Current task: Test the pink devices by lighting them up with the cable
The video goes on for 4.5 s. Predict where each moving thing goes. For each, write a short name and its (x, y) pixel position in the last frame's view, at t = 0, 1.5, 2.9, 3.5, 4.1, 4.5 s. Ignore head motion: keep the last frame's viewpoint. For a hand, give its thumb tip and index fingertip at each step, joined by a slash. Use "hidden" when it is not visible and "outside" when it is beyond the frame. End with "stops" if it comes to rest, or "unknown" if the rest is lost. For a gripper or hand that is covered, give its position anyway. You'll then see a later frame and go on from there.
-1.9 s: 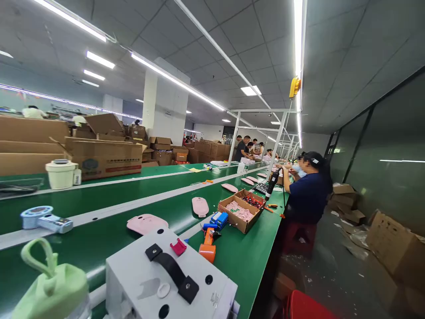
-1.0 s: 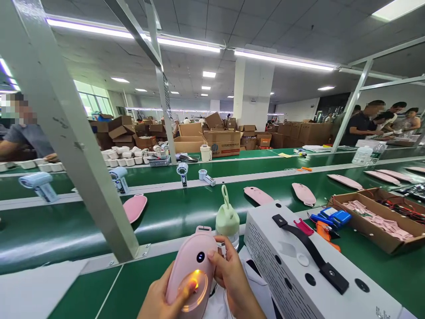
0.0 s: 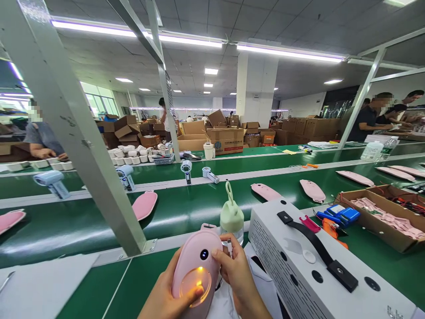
pink oval device: (197, 271) (177, 272) hidden (191, 202) (200, 201) (200, 201)
pink oval device: (144, 205) (144, 205) (144, 205) (144, 205) (170, 189) (157, 271)
white cable: (225, 245) (204, 273) hidden hidden hidden (203, 259)
left hand: (202, 280)/(194, 245) (180, 265)/(170, 239) unknown
right hand: (212, 251)/(217, 246) (204, 270)/(210, 248) (189, 282)/(196, 288) (190, 262)/(192, 275) (199, 248)/(192, 260) (200, 259)/(201, 246)

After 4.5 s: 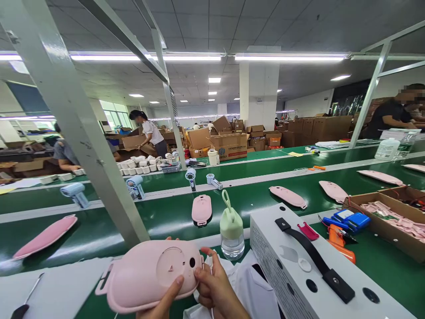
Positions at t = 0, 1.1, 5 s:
pink oval device: (151, 275) (179, 284) hidden
white cable: (203, 265) (216, 253) hidden
left hand: (185, 274)/(175, 254) (180, 299)/(193, 272) unknown
right hand: (199, 265)/(203, 252) (204, 268)/(218, 248) unknown

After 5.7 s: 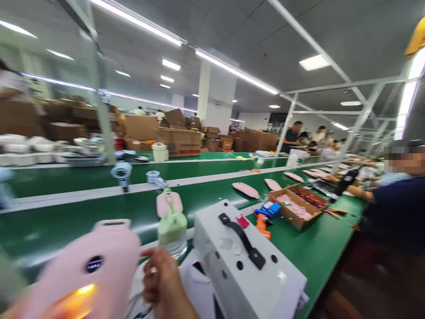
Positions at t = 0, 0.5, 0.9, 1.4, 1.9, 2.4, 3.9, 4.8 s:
pink oval device: hidden outside outside outside outside outside outside (105, 228)
white cable: hidden (148, 272) (149, 272) (149, 273) (149, 273) (113, 308) hidden hidden
right hand: (148, 250)/(141, 259) (127, 282)/(138, 270) (127, 284)/(141, 268) (129, 283)/(142, 269) (128, 283)/(143, 268) (120, 290)/(116, 301) outside outside

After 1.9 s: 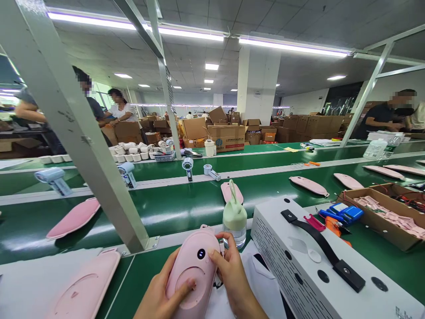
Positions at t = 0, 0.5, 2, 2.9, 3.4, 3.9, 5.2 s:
pink oval device: (193, 275) (176, 276) (123, 278) (200, 203) stops
pink oval device: (85, 289) (85, 289) (85, 289) (85, 289) outside (139, 291) (193, 287)
white cable: (222, 246) (202, 264) hidden hidden hidden (194, 293) (221, 247)
left hand: (194, 273)/(190, 250) (179, 257)/(172, 242) (137, 256)/(127, 246) (181, 218)/(182, 209) (103, 279)/(84, 290) (146, 272)/(121, 262) (192, 300)/(198, 271)
right hand: (209, 249)/(216, 240) (206, 253)/(203, 260) (196, 274)/(200, 280) (184, 276)/(190, 279) (199, 261)/(197, 273) outside/(178, 270) (209, 266)/(218, 239)

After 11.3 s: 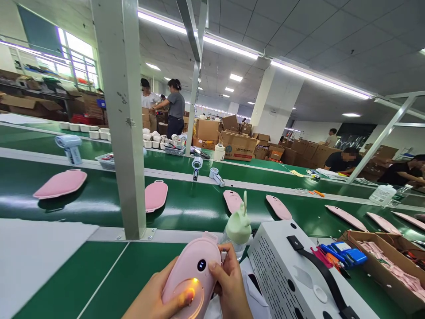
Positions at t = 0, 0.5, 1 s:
pink oval device: (191, 283) (188, 288) (174, 278)
white cable: (223, 257) (222, 257) (201, 279)
left hand: (196, 288)/(199, 259) (193, 284)/(194, 256) (180, 260)/(179, 250)
right hand: (210, 262)/(215, 256) (211, 259)/(214, 252) (202, 277)/(193, 291)

